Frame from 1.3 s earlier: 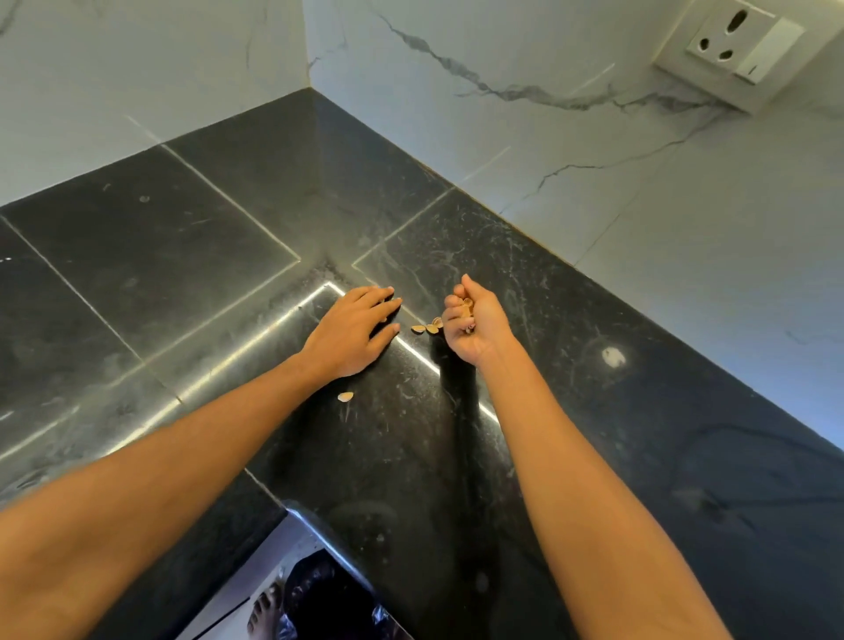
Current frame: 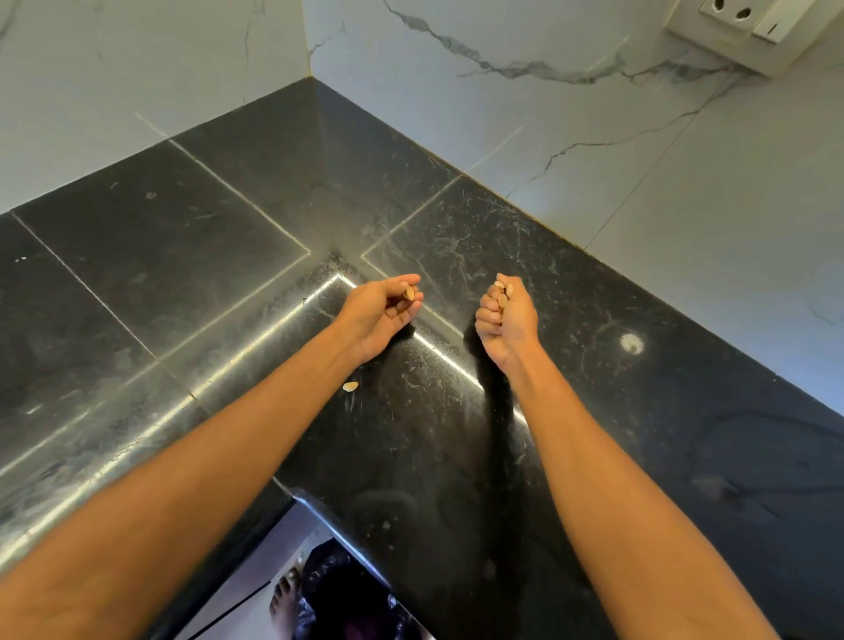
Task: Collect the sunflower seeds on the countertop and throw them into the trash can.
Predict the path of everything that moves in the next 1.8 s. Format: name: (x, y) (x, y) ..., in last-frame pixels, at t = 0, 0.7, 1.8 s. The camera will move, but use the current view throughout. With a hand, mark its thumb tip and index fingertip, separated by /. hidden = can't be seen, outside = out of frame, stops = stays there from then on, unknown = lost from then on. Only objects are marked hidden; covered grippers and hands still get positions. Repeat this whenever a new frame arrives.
left hand: (405, 294)/(418, 282) (368, 393)/(347, 373) (332, 392)/(320, 394)
right hand: (493, 280)/(498, 296) (420, 295)/(428, 328) (384, 424)/(391, 481)

